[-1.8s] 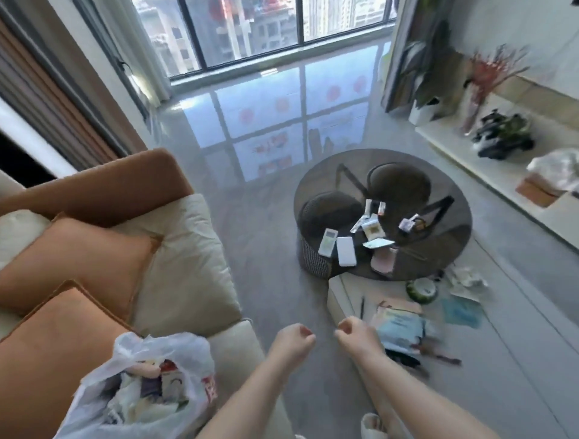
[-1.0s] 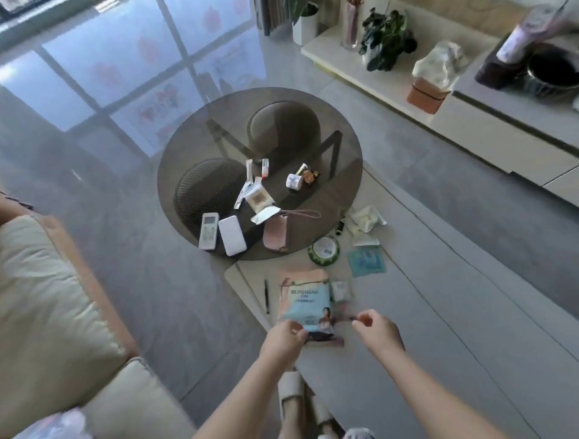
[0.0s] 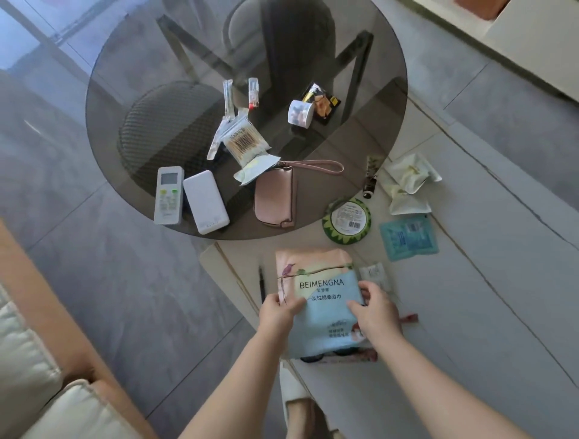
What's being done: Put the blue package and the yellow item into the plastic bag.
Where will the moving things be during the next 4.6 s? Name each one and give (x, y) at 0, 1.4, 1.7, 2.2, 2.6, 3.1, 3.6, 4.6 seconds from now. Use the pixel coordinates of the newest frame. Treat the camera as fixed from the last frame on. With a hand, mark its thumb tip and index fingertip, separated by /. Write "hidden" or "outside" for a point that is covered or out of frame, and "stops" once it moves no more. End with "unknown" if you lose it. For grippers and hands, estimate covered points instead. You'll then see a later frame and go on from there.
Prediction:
blue and peach towel package: (320, 301) (254, 336) (264, 342) (248, 355) (147, 436) outside outside outside
black pen: (262, 282) (332, 290) (331, 298) (324, 280) (164, 356) outside hidden hidden
yellow battery pack: hidden (323, 318) (323, 313) (312, 313) outside hidden hidden outside
left hand: (303, 300)/(293, 300) (229, 346)/(227, 345) (240, 352)/(239, 350) (215, 379)/(212, 379) outside unknown
right hand: (350, 302)/(354, 285) (335, 305)/(340, 302) (313, 317)/(341, 306) (299, 310)/(311, 302) outside/(161, 368) unknown

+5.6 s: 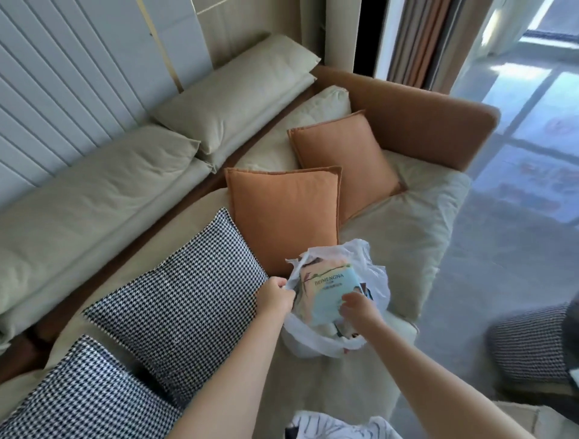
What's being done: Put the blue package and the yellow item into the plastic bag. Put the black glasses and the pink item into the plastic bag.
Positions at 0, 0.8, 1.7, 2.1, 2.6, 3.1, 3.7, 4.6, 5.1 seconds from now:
left hand: (286, 292)/(287, 283) (521, 438)/(506, 428) outside outside outside outside outside outside outside
right hand: (343, 310)/(341, 299) outside outside outside outside outside outside outside outside

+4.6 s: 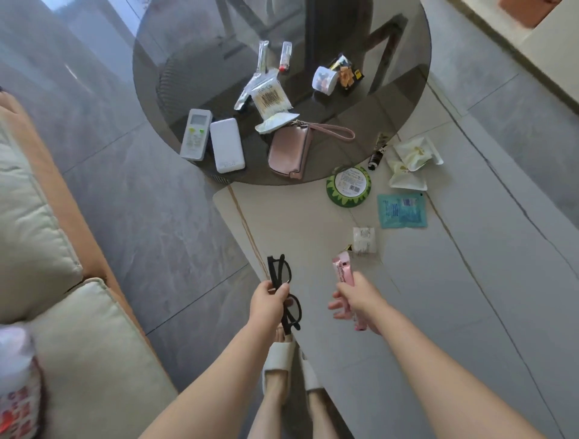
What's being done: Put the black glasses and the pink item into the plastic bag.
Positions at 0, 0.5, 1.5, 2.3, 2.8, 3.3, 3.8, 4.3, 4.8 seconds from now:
black glasses: (284, 293) (152, 365) outside outside hidden hidden hidden hidden hidden
pale pink stick sachet: (342, 281) (201, 321) outside hidden hidden hidden hidden hidden hidden
pink-red stick sachet: (346, 282) (206, 325) outside hidden hidden hidden hidden hidden hidden
dark pink stick sachet: (351, 284) (216, 320) outside hidden hidden hidden hidden hidden hidden
left hand: (284, 283)/(283, 283) (154, 346)/(155, 338) outside outside outside outside (167, 401)/(175, 372) (364, 291)/(351, 288) (352, 246)/(344, 239)
right hand: (340, 286)/(339, 288) (198, 342)/(191, 325) outside outside outside outside (216, 369)/(223, 350) (439, 286)/(430, 281) (387, 255)/(393, 249)

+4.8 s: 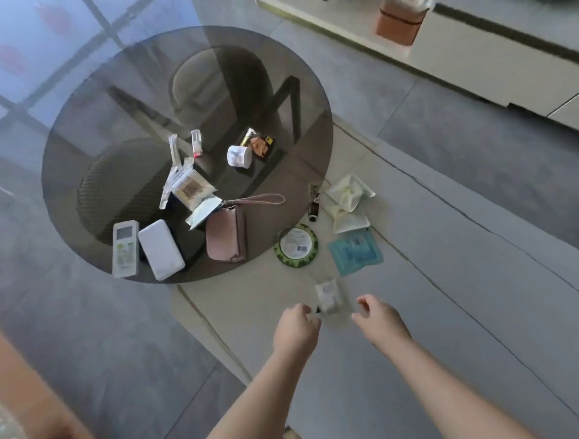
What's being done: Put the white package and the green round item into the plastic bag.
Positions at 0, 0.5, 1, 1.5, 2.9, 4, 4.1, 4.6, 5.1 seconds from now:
small white packet: (329, 295) (327, 293) (337, 290) (329, 284) (259, 321) outside outside hidden outside
small black and gold clip: (318, 310) (318, 309) (321, 288) (320, 283) (242, 321) outside outside hidden hidden
teal sachet: (355, 252) (355, 252) (355, 252) (346, 253) (274, 316) outside outside hidden outside
round green tin: (296, 245) (296, 245) (296, 245) (296, 245) (294, 255) outside outside outside outside
left hand: (315, 315)/(307, 306) (323, 309)/(315, 308) (321, 285)/(322, 286) (329, 284)/(331, 285) (252, 314)/(248, 312) outside outside unknown
right hand: (353, 312)/(358, 300) (324, 292)/(343, 285) (335, 285)/(341, 282) (350, 252)/(358, 231) (280, 273)/(304, 231) outside outside unknown

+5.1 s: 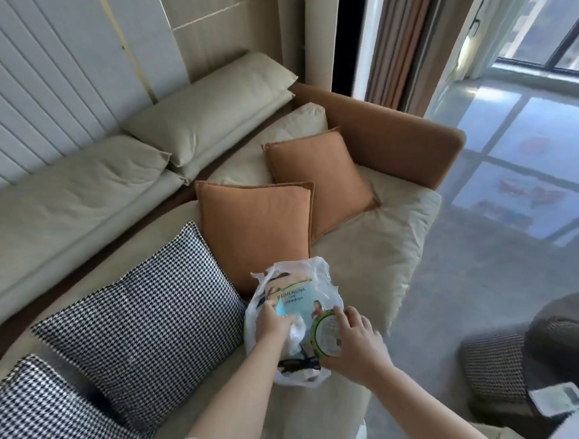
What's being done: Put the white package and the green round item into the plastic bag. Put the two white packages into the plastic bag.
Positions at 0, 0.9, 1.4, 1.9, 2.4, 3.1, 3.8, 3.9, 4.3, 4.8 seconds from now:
small white packet: (294, 333) (287, 343) hidden hidden hidden hidden hidden hidden hidden hidden
round green tin: (329, 336) (286, 314) stops
left hand: (292, 314)/(275, 300) (283, 308)/(275, 296) (364, 361)/(362, 361) outside outside outside outside outside outside outside
right hand: (317, 355)/(334, 300) (309, 313)/(308, 285) (397, 370)/(402, 360) outside outside outside outside outside outside outside

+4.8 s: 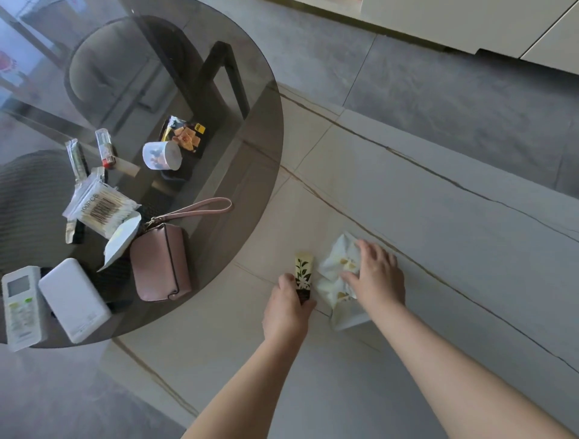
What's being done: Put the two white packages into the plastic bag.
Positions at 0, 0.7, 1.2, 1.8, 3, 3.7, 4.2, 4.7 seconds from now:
leaf-patterned cream tube: (303, 276) (332, 278) (217, 363) hidden hidden hidden hidden hidden
white pouch with gold motif: (342, 258) (366, 285) (302, 355) hidden hidden hidden hidden hidden
white pouch with gold motif: (345, 308) (352, 318) (266, 419) hidden hidden hidden hidden hidden
left hand: (311, 297)/(292, 279) (339, 301)/(330, 296) (225, 404)/(232, 398) unknown
right hand: (341, 268)/(361, 237) (357, 296)/(379, 295) (303, 369)/(313, 353) unknown

